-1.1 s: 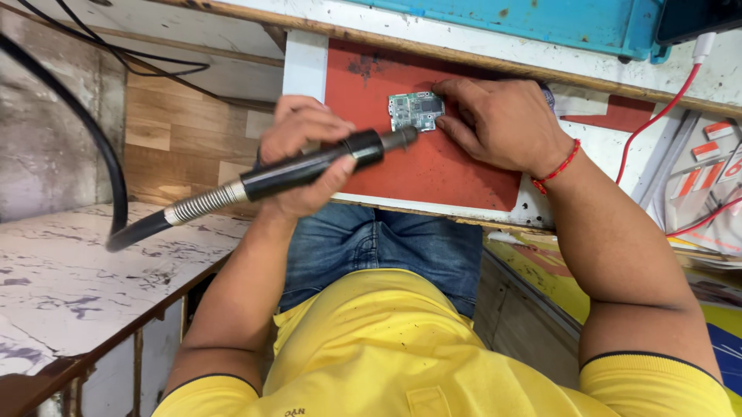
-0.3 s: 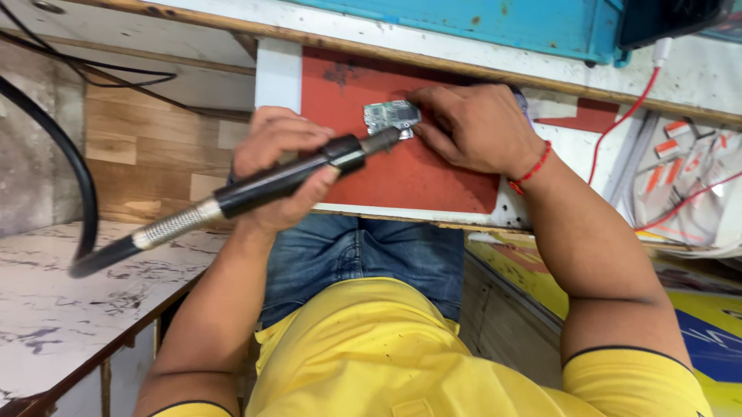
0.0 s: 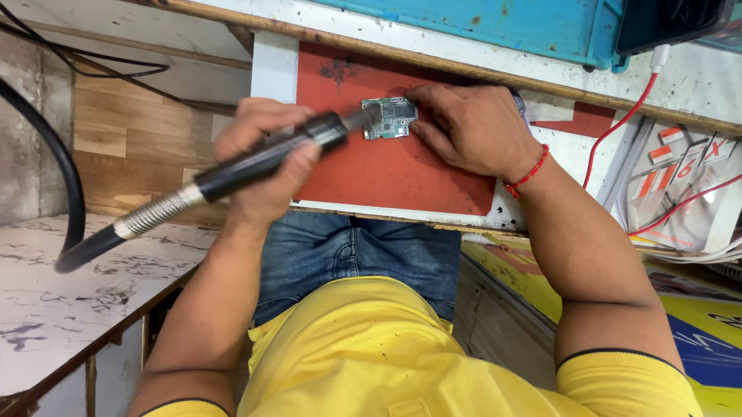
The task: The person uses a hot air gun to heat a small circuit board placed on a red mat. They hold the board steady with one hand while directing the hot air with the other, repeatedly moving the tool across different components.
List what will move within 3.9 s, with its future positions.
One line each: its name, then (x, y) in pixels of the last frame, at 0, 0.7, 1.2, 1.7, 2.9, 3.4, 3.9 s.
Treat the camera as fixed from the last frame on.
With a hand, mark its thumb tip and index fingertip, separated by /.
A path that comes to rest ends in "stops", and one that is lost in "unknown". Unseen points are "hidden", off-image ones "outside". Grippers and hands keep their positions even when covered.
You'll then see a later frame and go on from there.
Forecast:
black hot air gun: (257, 163) (257, 176) (259, 172) (266, 169) (275, 178) (269, 178) (276, 180)
left hand: (317, 145)/(300, 126) (312, 155)/(301, 140) (320, 148)/(306, 133) (323, 151)/(309, 132) (333, 172)/(320, 144) (327, 167)/(314, 139) (328, 175)/(316, 146)

